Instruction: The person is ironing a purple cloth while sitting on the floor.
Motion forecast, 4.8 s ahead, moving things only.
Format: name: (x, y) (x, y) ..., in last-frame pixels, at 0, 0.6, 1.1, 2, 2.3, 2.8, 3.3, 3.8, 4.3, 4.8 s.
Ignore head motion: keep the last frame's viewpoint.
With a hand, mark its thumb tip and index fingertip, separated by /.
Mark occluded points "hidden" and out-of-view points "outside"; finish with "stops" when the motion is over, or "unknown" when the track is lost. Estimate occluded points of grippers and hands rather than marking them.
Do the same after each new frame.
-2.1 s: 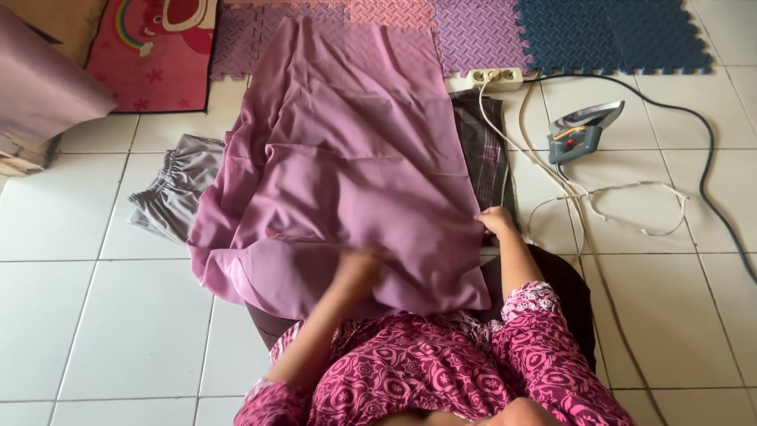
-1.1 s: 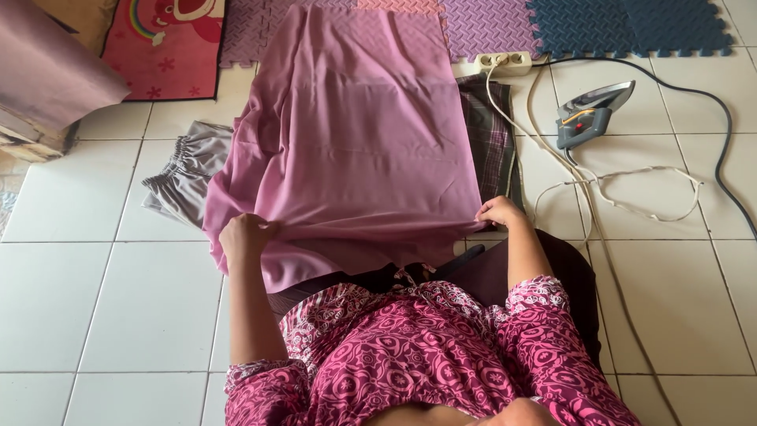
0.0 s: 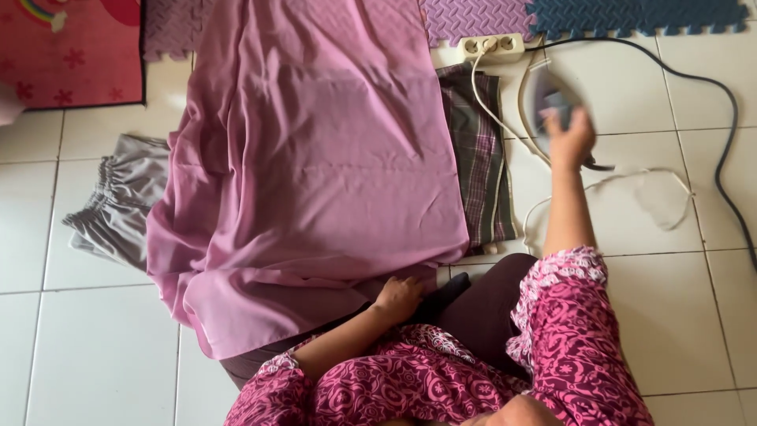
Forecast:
gray electric iron: (551, 104) (427, 218) (395, 205) (429, 181) (388, 175) (411, 151) (423, 105) (412, 140) (418, 187) (375, 168)
left hand: (421, 302)/(422, 292) (427, 298)/(428, 293) (432, 296)/(434, 293) (448, 319)/(461, 313) (447, 323)/(459, 312) (445, 322)/(454, 309) (445, 311)/(453, 307) (446, 318)/(454, 308) (448, 332)/(460, 324) (455, 328)/(473, 309)
right hand: (546, 114)/(567, 110) (421, 218)/(440, 209) (385, 201)/(402, 190) (423, 179)/(440, 171) (382, 173)/(397, 163) (404, 152)/(421, 139) (418, 108)/(438, 98) (408, 143)/(425, 138) (416, 188)/(434, 178) (375, 166)/(391, 155)

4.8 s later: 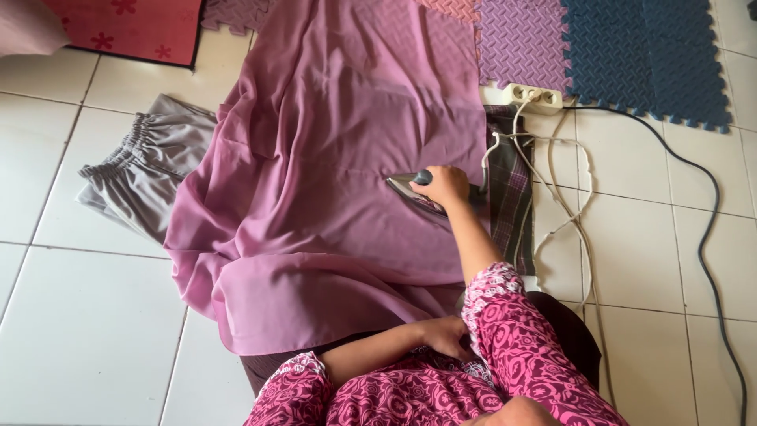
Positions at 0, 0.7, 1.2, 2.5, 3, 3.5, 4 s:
gray electric iron: (422, 192) (388, 178) (359, 183) (366, 140) (391, 198) (426, 150) (479, 162)
left hand: (471, 362)/(489, 344) (450, 315)/(449, 296) (306, 190)/(279, 173) (320, 198)/(285, 166) (328, 200)/(305, 162) (334, 202)/(312, 163) (336, 203)/(317, 164)
right hand: (410, 186)/(426, 177) (371, 170)/(389, 160) (342, 177)/(360, 168) (349, 132)/(369, 126) (376, 194)/(399, 188) (414, 139)/(434, 138) (467, 144)/(489, 151)

